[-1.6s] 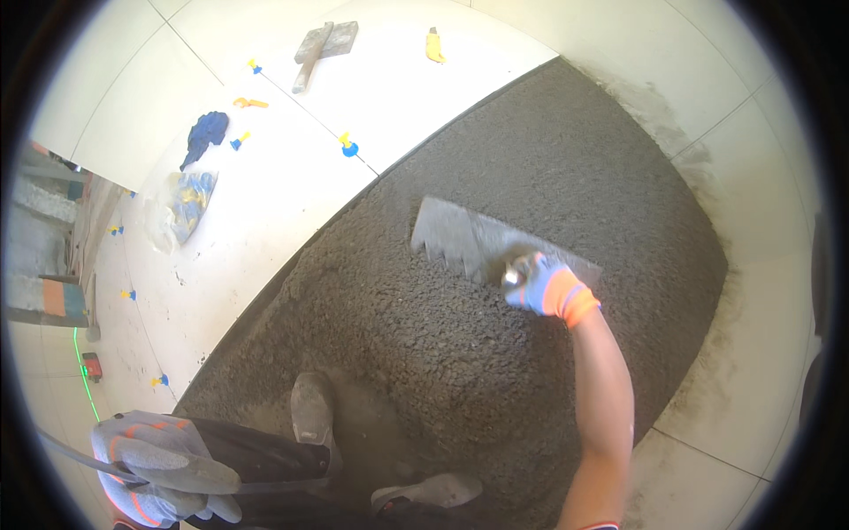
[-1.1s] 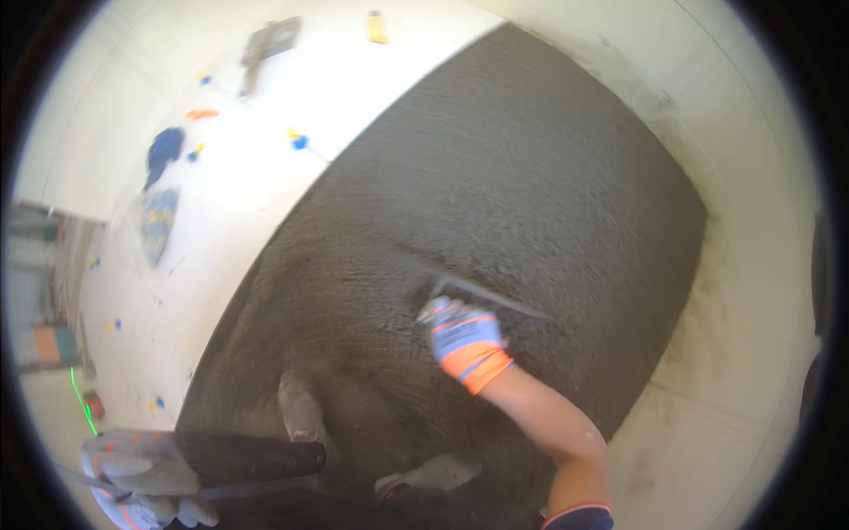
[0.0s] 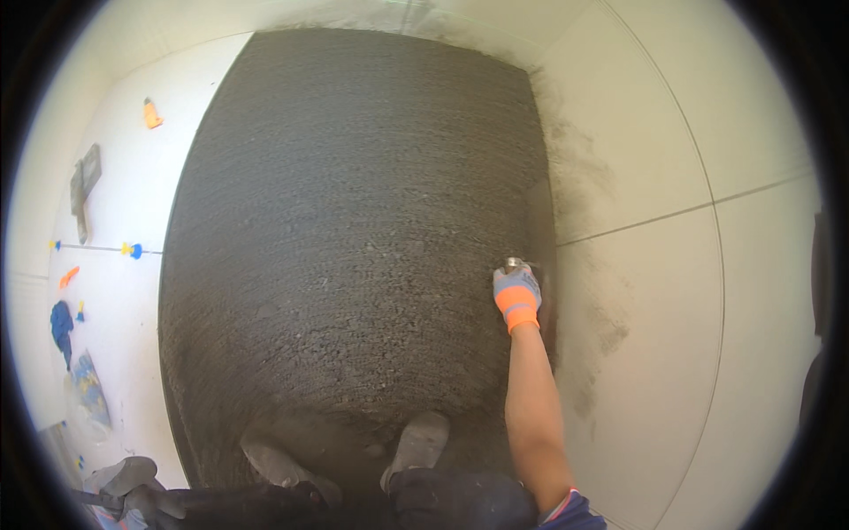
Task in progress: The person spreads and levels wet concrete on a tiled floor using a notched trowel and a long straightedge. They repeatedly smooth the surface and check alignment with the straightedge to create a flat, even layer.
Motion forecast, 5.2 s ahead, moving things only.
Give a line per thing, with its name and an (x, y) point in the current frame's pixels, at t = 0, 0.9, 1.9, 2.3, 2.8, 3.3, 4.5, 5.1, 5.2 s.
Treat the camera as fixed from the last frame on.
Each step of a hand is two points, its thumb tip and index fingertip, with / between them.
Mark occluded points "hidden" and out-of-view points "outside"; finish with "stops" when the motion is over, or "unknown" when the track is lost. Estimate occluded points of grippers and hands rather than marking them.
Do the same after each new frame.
notched steel trowel: (533, 272) (288, 379) (553, 368) (418, 361) (427, 153) (485, 214) (538, 333) (454, 319) (399, 320)
long steel ruler: (90, 498) hidden hidden hidden hidden hidden (39, 330) hidden hidden
left hand: (132, 497)/(136, 473) outside (127, 473)/(132, 429) (139, 479)/(144, 428) (158, 451)/(166, 408) (180, 414)/(193, 366) (162, 424)/(193, 383) (81, 438)/(88, 390) (72, 432)/(75, 386)
right hand: (501, 268)/(514, 270) (293, 404)/(290, 395) (511, 367)/(523, 371) (394, 393)/(415, 387) (396, 122)/(395, 126) (479, 171)/(473, 174) (504, 321)/(506, 324) (415, 345)/(439, 341) (365, 358)/(388, 349)

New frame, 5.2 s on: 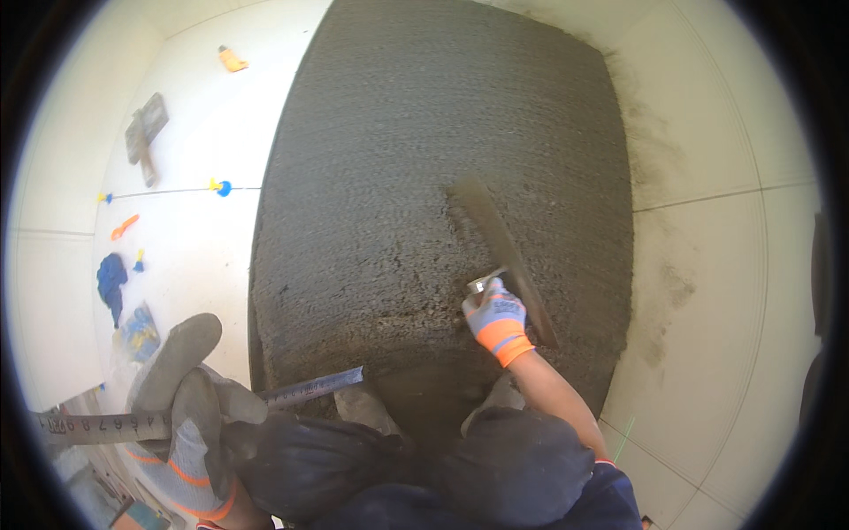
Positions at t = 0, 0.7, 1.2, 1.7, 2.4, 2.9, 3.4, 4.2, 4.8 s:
notched steel trowel: (504, 265) (600, 286) (582, 313) (412, 265) (476, 142) (385, 287) (439, 244) (607, 357) hidden
long steel ruler: (93, 427) (118, 472) (116, 476) (119, 482) (130, 467) (115, 450) (126, 429) (137, 326) (503, 55)
left hand: (175, 388)/(174, 325) (137, 420)/(134, 370) (166, 475)/(167, 415) (186, 467)/(188, 412) (164, 409)/(159, 374) (149, 402)/(144, 376) (142, 399)/(141, 362) (190, 309)/(200, 266) (538, 284)/(532, 266)
right hand: (470, 301)/(490, 293) (565, 314)/(580, 309) (546, 344)/(554, 337) (421, 322)/(433, 304) (463, 196)/(479, 183) (396, 331)/(403, 315) (449, 299)/(457, 285) (576, 365)/(586, 362) (582, 289)/(591, 257)

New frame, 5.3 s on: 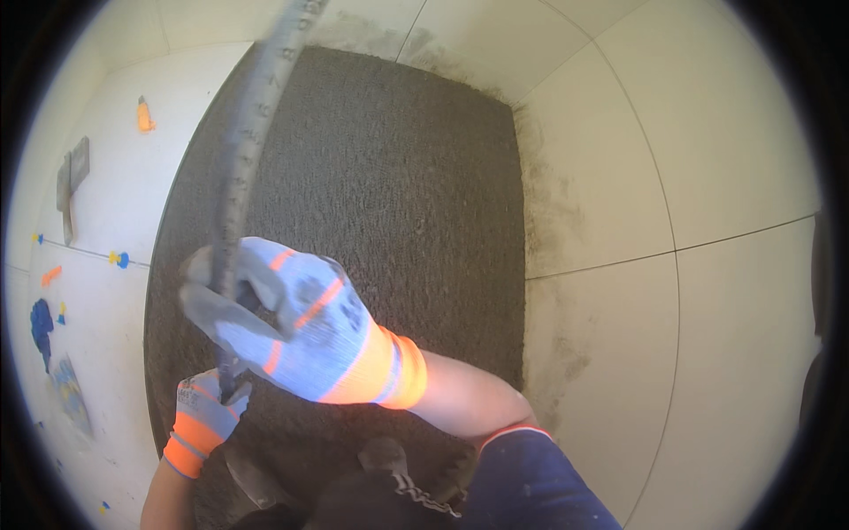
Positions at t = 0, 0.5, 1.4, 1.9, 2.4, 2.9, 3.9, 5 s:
long steel ruler: (245, 152) (591, 121) (582, 124) (586, 121) (568, 170) (548, 181) (375, 156) (348, 162)
left hand: (245, 396)/(240, 375) (247, 503)/(242, 487) outside unknown
right hand: (226, 335)/(210, 308) (646, 81)/(626, 78) (613, 95)/(605, 99) (601, 101)/(603, 97) (615, 121)/(609, 122) (581, 144)/(576, 140) (384, 79)/(411, 59) (332, 89)/(357, 78)

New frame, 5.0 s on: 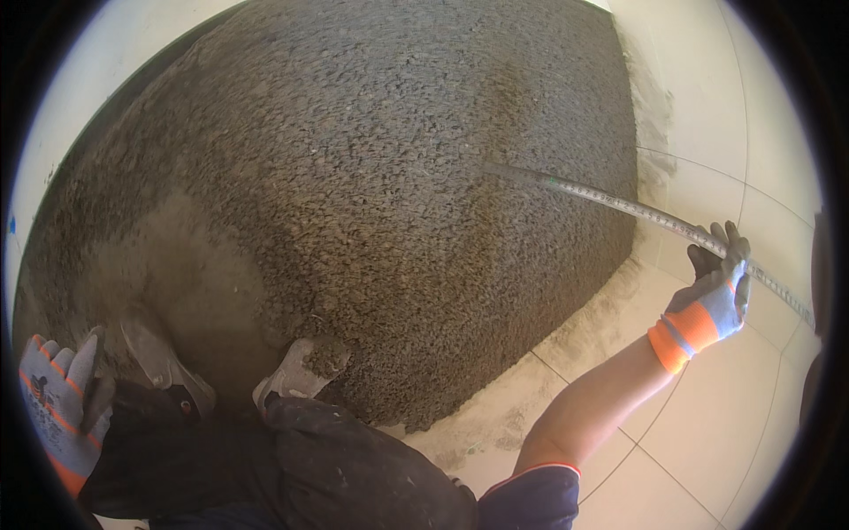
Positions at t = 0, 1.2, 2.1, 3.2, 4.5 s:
long steel ruler: (674, 225) (706, 164) (706, 275) (643, 405) (638, 410)
left hand: (83, 395)/(78, 337) (88, 386)/(87, 329) (76, 382)/(80, 317) (72, 389)/(69, 336) (68, 399)/(67, 342)
right hand: (742, 241)/(727, 230) (741, 174)/(733, 167) (738, 281)/(730, 275) (647, 401)/(645, 392) (658, 407)/(650, 397)

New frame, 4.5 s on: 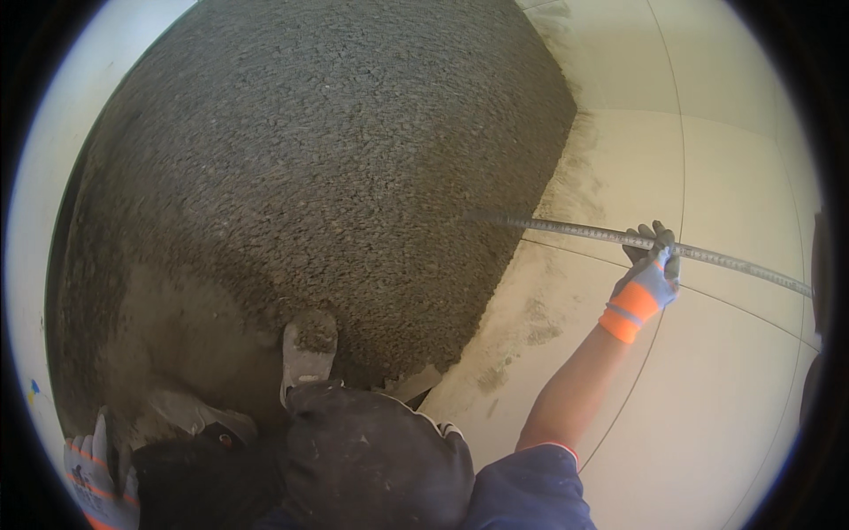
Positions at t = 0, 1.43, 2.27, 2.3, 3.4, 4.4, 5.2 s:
notched steel trowel: (413, 386) hidden (422, 298) (402, 282) (449, 235) (393, 330) (443, 263)
left hand: (119, 469)/(99, 420) (84, 276)/(95, 240) (33, 287)/(22, 221) (32, 289)/(23, 228) unknown
right hand: (669, 230)/(656, 225) (359, 252)/(359, 224) (392, 368)/(398, 356) (378, 362)/(384, 343) (439, 247)/(435, 251) (411, 345)/(405, 336) (443, 260)/(439, 267)

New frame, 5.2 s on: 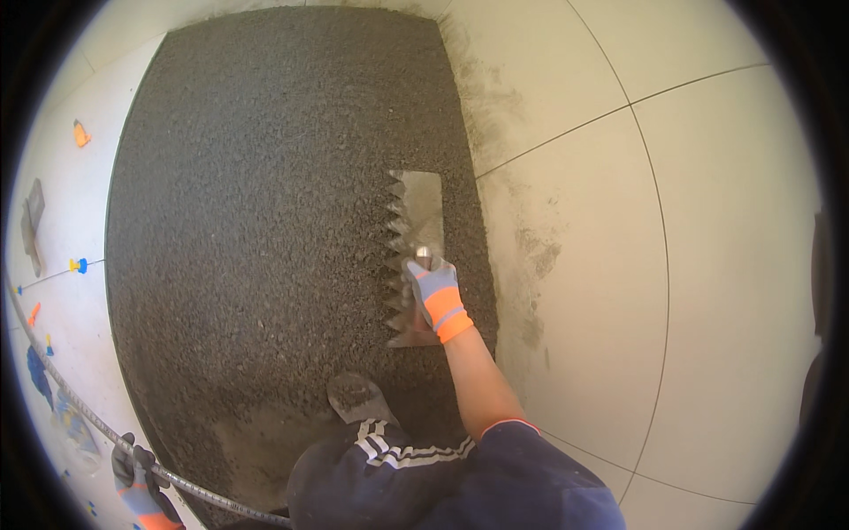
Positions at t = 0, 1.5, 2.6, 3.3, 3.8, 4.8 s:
notched steel trowel: (418, 258) (180, 220) (306, 96) (253, 64) (402, 59) (349, 37)
long steel ruler: (96, 420) (54, 417) hidden (85, 364) (73, 350) (65, 363)
left hand: (132, 452)/(123, 440) (150, 476)/(145, 473) (157, 490)/(152, 488) (141, 426)/(140, 427) (142, 429)/(140, 429) (138, 441)/(139, 442)
right hand: (406, 263)/(413, 267) (197, 253)/(207, 251) (277, 125)/(296, 111) (237, 64)/(245, 76) (406, 43)/(406, 53) (341, 26)/(342, 29)

